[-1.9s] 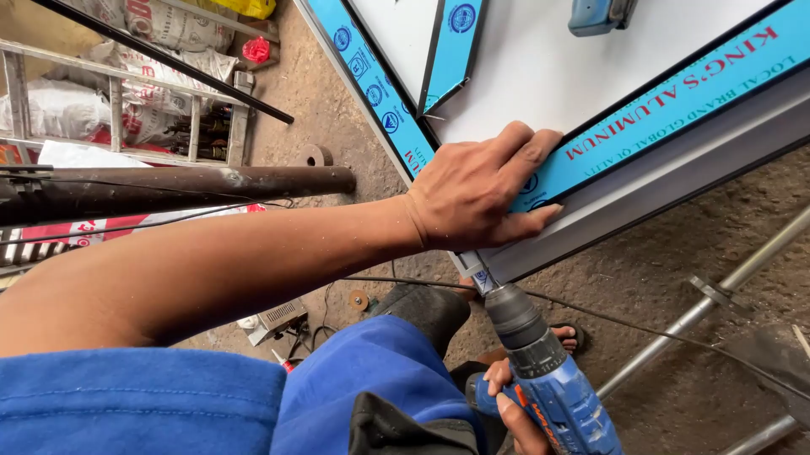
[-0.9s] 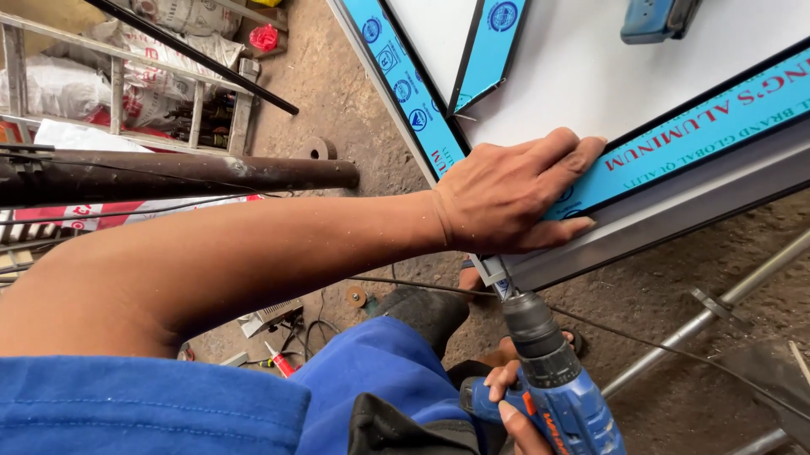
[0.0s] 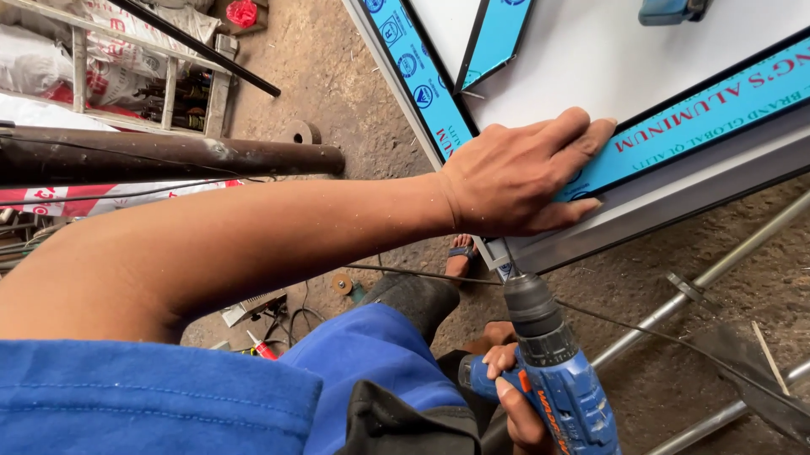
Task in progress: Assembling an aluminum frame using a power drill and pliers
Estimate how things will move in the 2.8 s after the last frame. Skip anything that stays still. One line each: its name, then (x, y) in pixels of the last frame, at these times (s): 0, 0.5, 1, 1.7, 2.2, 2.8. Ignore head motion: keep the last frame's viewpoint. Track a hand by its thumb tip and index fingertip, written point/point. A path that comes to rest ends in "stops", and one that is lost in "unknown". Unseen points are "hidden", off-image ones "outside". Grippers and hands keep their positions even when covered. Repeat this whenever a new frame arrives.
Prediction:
blue cordless power drill: (557, 377) (548, 375) (544, 374) (534, 374) (526, 373) (546, 389)
black aluminum strip with blue film: (690, 126) (689, 122) (697, 115) (700, 114) (704, 108) (698, 108)
left hand: (598, 208)/(611, 123) (596, 207)/(609, 120) (595, 204)/(608, 117) (591, 203)/(607, 120) (589, 197)/(607, 115) (587, 196)/(603, 118)
right hand: (500, 384)/(494, 370) (499, 380)/(495, 364) (488, 381)/(484, 364) (484, 379)/(481, 364) (491, 370)/(489, 343) (487, 395)/(510, 341)

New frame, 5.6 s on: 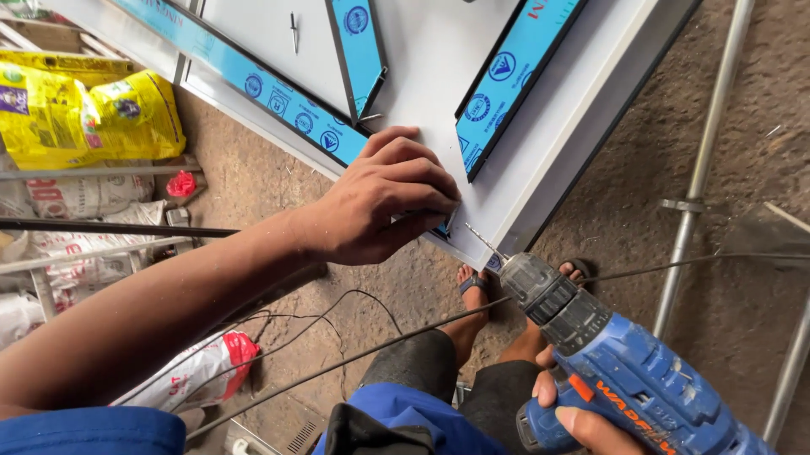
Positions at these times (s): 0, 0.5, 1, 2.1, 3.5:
blue cordless power drill: hidden hidden (640, 330) (632, 343) (630, 346)
left hand: (444, 220)/(452, 216) (476, 207)/(469, 208) (484, 202)/(468, 208) (471, 209)/(456, 211) (472, 209)/(457, 212)

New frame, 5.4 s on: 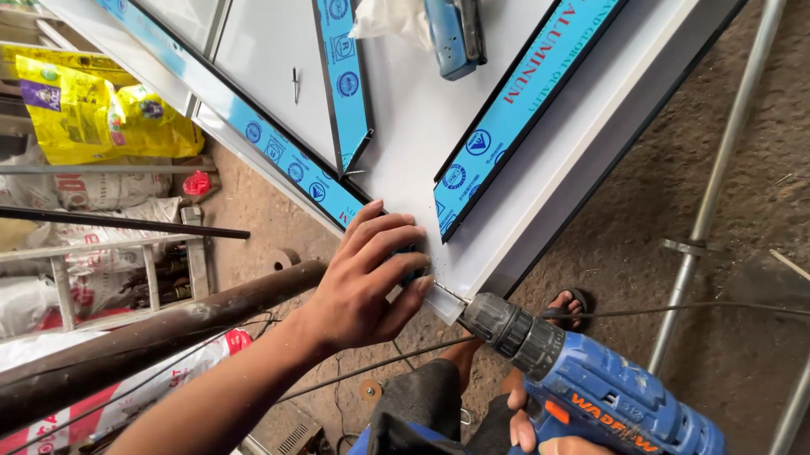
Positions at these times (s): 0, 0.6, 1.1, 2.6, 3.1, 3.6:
blue cordless power drill: hidden (595, 391) (599, 391) hidden hidden (612, 403)
left hand: (431, 286)/(428, 265) (423, 320)/(427, 273) (431, 313)/(418, 264) (423, 252)/(409, 251) (421, 257)/(406, 249) (438, 256)/(406, 255)

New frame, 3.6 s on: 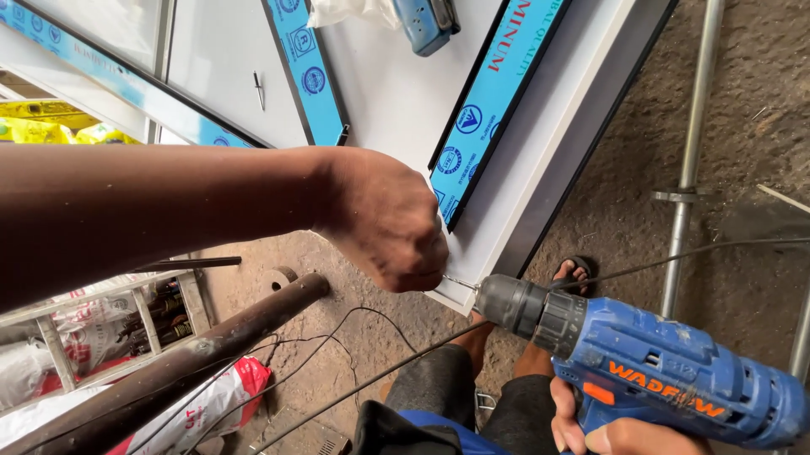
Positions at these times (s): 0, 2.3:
left hand: (438, 241)/(404, 245) (446, 251)/(422, 250)
right hand: (609, 392)/(570, 412) (635, 389)/(581, 415)

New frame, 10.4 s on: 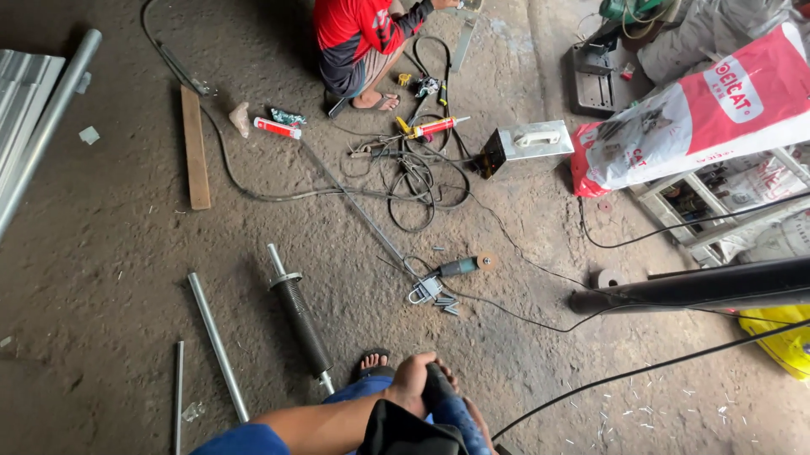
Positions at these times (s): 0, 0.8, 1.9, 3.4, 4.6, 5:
blue cordless power drill: (452, 411) (445, 409) outside outside (474, 353) (477, 256)
left hand: (440, 357)/(438, 366) (445, 340)/(441, 359) (619, 425)/(619, 446) outside (470, 369)/(461, 351) (495, 268)/(479, 266)

